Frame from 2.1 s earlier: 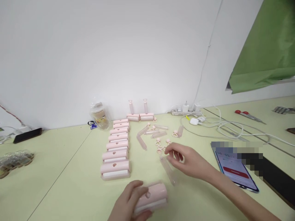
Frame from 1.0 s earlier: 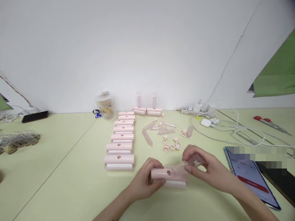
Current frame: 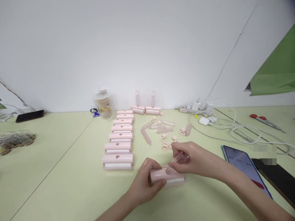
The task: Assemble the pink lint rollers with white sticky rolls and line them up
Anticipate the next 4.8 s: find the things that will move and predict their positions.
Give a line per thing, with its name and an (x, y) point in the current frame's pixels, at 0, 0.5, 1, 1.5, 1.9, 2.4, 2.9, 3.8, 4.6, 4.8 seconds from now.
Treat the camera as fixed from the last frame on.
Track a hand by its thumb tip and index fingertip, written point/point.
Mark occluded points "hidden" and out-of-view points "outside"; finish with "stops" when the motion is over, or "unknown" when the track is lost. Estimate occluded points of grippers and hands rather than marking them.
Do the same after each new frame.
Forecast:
pink lint roller head: (168, 176) (168, 183) (164, 185) (166, 177) (169, 179) (174, 181) (174, 182) (168, 180) (169, 177) (165, 180)
translucent pink handle tube: (177, 161) (177, 166) (175, 169) (167, 166) (169, 163) (169, 168) (169, 166) (172, 169) (167, 160) (164, 159)
pink heart-loop end cap: hidden hidden hidden (166, 143) (167, 138) (170, 156) (173, 156) (176, 158) (166, 144) (163, 146)
left hand: (161, 182)/(160, 172) (172, 209)/(165, 181) (161, 200)/(164, 170) (155, 186)/(165, 170) (185, 169)/(179, 161) (186, 168)/(178, 168) (181, 165)/(181, 168) (182, 158)/(174, 161) (169, 162)/(173, 152) (175, 158)/(169, 153)
right hand: (173, 164)/(182, 161) (173, 166)/(182, 166) (169, 175)/(180, 172) (165, 145)/(164, 145) (168, 141)/(163, 138) (170, 155)/(163, 154) (167, 154)/(164, 156) (171, 163)/(169, 162) (181, 158)/(167, 139) (166, 170)/(166, 147)

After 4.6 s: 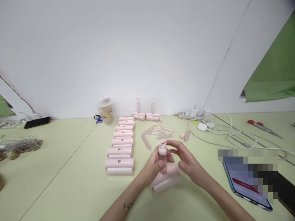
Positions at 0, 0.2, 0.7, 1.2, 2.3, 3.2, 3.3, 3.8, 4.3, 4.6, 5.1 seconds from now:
pink lint roller head: (166, 178) (164, 184) (166, 171) (172, 117) stops
pink lint roller head: (119, 166) (119, 166) (119, 166) (119, 166) (119, 166) (119, 166) (119, 166) (137, 181) (168, 180) (167, 177) (166, 179)
translucent pink handle tube: (163, 162) (162, 163) (170, 156) (175, 108) (172, 109) stops
translucent pink handle tube: (147, 142) (147, 142) (147, 142) (147, 142) (147, 142) (147, 142) (147, 142) (147, 142) (164, 142) (176, 158) (175, 165)
pink heart-loop end cap: (162, 147) (161, 150) (173, 145) (177, 101) (173, 102) stops
pink heart-loop end cap: (160, 121) (160, 121) (160, 121) (160, 121) (160, 121) (159, 128) (159, 129) (164, 136) (173, 149) (183, 165) (180, 170)
left hand: (164, 163)/(170, 156) (171, 161)/(166, 157) (169, 167)/(159, 143) (166, 179)/(170, 178) (171, 187)/(168, 182) (108, 178)/(109, 165) (108, 176)/(110, 163) (131, 186)/(130, 176) (163, 187)/(159, 174) (162, 181)/(160, 171) (162, 182)/(159, 172)
right hand: (176, 160)/(165, 143) (165, 174)/(164, 152) (166, 163)/(167, 162) (171, 111)/(172, 110) (170, 114)/(172, 111) (158, 122)/(159, 120) (159, 122)/(160, 120) (149, 135)/(150, 135) (160, 141)/(161, 142) (172, 160)/(168, 153) (173, 173)/(166, 161)

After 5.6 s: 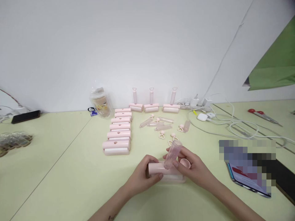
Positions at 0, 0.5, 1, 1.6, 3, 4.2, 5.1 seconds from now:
pink lint roller head: (166, 172) (166, 171) (166, 171) (170, 175) (170, 177) (168, 175) (170, 178)
pink heart-loop end cap: (185, 164) (184, 166) (181, 166) (181, 140) (173, 145) (173, 146) (173, 149)
left hand: (160, 175)/(158, 165) (161, 175)/(158, 165) (161, 174)/(159, 165) (174, 170)/(164, 144) (192, 167)/(182, 158) (174, 146)/(173, 157) (174, 148)/(171, 162)
right hand: (172, 162)/(168, 156) (168, 166)/(166, 160) (166, 167)/(169, 168) (182, 142)/(178, 138) (172, 148)/(168, 147) (169, 148)/(165, 149) (168, 153)/(174, 155)

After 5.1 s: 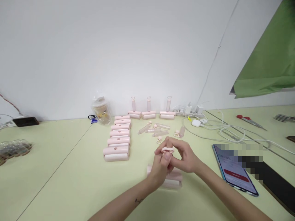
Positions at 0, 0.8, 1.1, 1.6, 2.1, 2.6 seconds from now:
left hand: (168, 150)/(167, 164) (165, 144)/(169, 166) (161, 144)/(170, 164) (167, 148)/(168, 164) (167, 148)/(168, 165) (157, 146)/(171, 167)
right hand: (163, 155)/(168, 157) (156, 152)/(144, 156) (157, 153)/(148, 161) (158, 157)/(158, 164) (157, 157)/(156, 164) (167, 160)/(165, 153)

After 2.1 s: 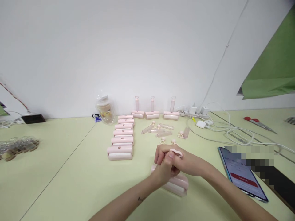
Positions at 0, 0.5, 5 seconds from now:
assembled pink lint roller: (137, 112) (137, 112) (154, 114)
left hand: (172, 148)/(173, 165) (161, 146)/(175, 168) (153, 115)/(148, 113)
right hand: (161, 157)/(161, 164) (172, 161)/(170, 153) unknown

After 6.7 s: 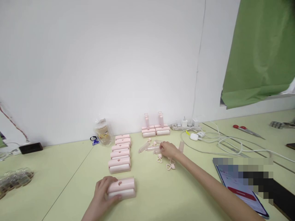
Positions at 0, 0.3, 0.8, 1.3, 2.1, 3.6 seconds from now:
pink lint roller head: (122, 188) (146, 192) (168, 192) (169, 194) (169, 204) (177, 211)
translucent pink handle tube: (159, 150) (163, 142) (170, 170) (167, 175) (167, 178) (171, 186)
left hand: (118, 191)/(118, 184) (137, 206)/(138, 190) (160, 200)/(157, 185) (161, 200)/(158, 186) (167, 217)/(159, 198) (162, 218)/(163, 195)
right hand: (158, 148)/(157, 146) (164, 145)/(163, 142) (168, 163)/(167, 162) (164, 176)/(165, 176) (162, 173)/(170, 174) (177, 192)/(170, 196)

